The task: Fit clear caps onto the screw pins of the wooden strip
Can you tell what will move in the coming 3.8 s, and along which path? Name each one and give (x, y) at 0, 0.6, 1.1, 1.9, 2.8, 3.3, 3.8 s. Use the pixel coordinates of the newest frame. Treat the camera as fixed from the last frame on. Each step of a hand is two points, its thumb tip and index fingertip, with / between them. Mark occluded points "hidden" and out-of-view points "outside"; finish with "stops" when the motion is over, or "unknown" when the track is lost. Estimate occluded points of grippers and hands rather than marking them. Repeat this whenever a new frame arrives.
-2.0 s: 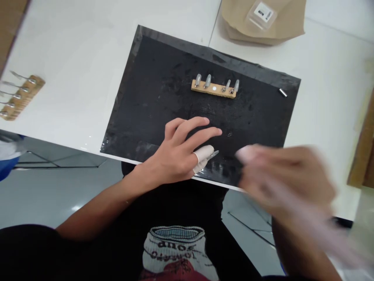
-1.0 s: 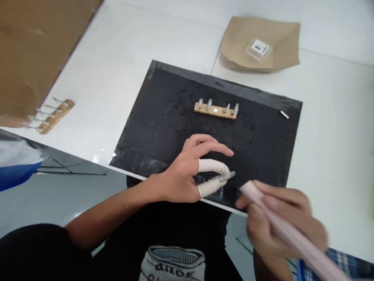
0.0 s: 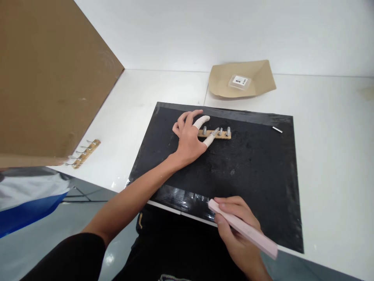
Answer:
pink bar-shaped tool: (243, 228) (241, 227) (239, 226) (238, 225) (262, 178) (261, 174) (261, 173)
left hand: (210, 133)/(209, 119) (210, 135)/(213, 128) (207, 132)/(211, 130) (199, 141)/(199, 121) (200, 141)/(195, 121) (204, 139)/(206, 124) (212, 134)/(215, 133)
right hand: (220, 211)/(218, 207) (219, 210)/(217, 207) (220, 211)/(217, 208) (218, 210)/(216, 207) (263, 176)/(254, 168) (262, 174)/(254, 163) (266, 174)/(259, 162)

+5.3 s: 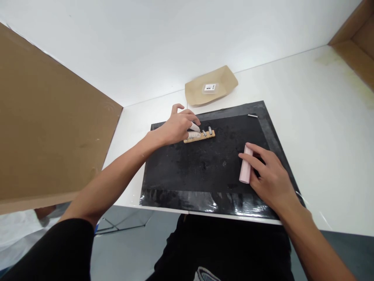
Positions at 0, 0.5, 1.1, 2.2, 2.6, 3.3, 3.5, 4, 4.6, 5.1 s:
left hand: (191, 131)/(197, 135) (184, 131)/(194, 133) (188, 130)/(193, 133) (195, 136)/(200, 132) (188, 132)/(198, 134) (186, 131)/(196, 135) (187, 131)/(195, 135) (191, 130)/(196, 134) (182, 124)/(185, 125) (197, 142)/(197, 128)

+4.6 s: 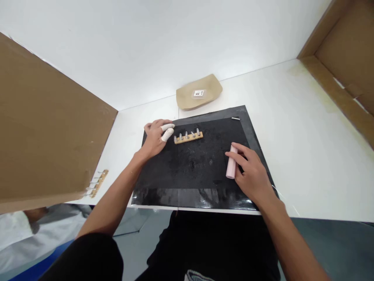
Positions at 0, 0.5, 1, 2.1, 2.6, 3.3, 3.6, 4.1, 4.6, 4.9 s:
left hand: (173, 127)/(176, 128) (187, 143)/(187, 130) (188, 138)/(187, 134) (194, 137)/(194, 134) (200, 137)/(199, 130) (197, 146)/(194, 121) (168, 138)/(171, 127) (135, 137)/(162, 131) (139, 134)/(156, 131) (138, 135)/(156, 132)
right hand: (234, 160)/(226, 153) (234, 160)/(227, 153) (233, 160)/(226, 153) (234, 161)/(226, 153) (234, 160)/(225, 153) (234, 160)/(225, 153) (238, 162)/(224, 155) (230, 150)/(230, 136) (205, 139)/(200, 111) (203, 138)/(196, 113)

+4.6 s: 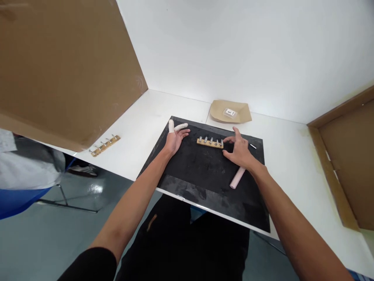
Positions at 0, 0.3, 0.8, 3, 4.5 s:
wooden strip with metal pins: (210, 144) (210, 145) (218, 144) (213, 193) (210, 190)
clear cap on a metal pin: (211, 141) (211, 141) (218, 140) (213, 192) hidden
left hand: (171, 119)/(187, 124) (171, 119)/(187, 125) (174, 120)/(189, 125) (151, 147)/(161, 144) (206, 183)/(206, 185)
right hand: (225, 150)/(232, 127) (223, 149)/(227, 126) (229, 148)/(235, 130) (230, 213)/(255, 197) (219, 194)/(223, 182)

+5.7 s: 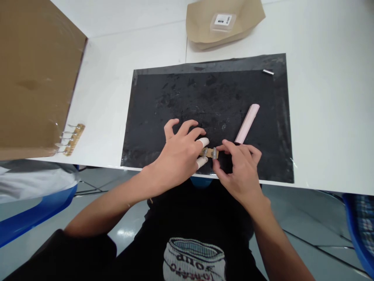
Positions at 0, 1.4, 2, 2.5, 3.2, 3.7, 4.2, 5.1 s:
wooden strip with metal pins: (206, 152) (205, 152) (199, 151) (197, 150) (206, 161) (218, 209) (217, 191) (215, 165)
clear cap on a metal pin: hidden hidden (197, 150) (197, 149) (199, 162) (204, 219) (215, 195) (232, 158)
left hand: (198, 148)/(202, 147) (196, 149)/(207, 147) (191, 150)/(196, 144) (177, 160)/(177, 136) (162, 181)/(157, 137) (77, 178)/(149, 129) (81, 172)/(159, 127) (160, 150)/(180, 126)
right hand: (218, 156)/(221, 142) (219, 156)/(222, 141) (220, 156)/(223, 140) (219, 156)/(222, 141) (231, 177)/(244, 173) unknown

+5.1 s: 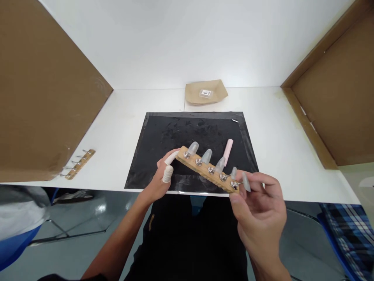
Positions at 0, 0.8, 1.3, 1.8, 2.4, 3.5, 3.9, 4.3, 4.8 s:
wooden strip with metal pins: (209, 171) (214, 169) (207, 170) (197, 169) (199, 166) stops
clear cap on a metal pin: (217, 166) (220, 164) (212, 164) (196, 166) (200, 164) stops
left hand: (171, 168)/(182, 152) (182, 173)/(186, 152) (158, 147)/(188, 138) (130, 148)/(159, 136) (156, 155)/(166, 139) (159, 158)/(170, 142) (160, 158)/(171, 142) (162, 158)/(172, 143) (163, 158)/(173, 143)
right hand: (232, 187)/(247, 177) (236, 188)/(252, 178) (229, 187)/(243, 175) (211, 179)/(218, 172) (216, 174)/(215, 169) (214, 178)/(213, 177) (214, 175)/(216, 172) (214, 177)/(212, 173) (212, 178)/(210, 175)

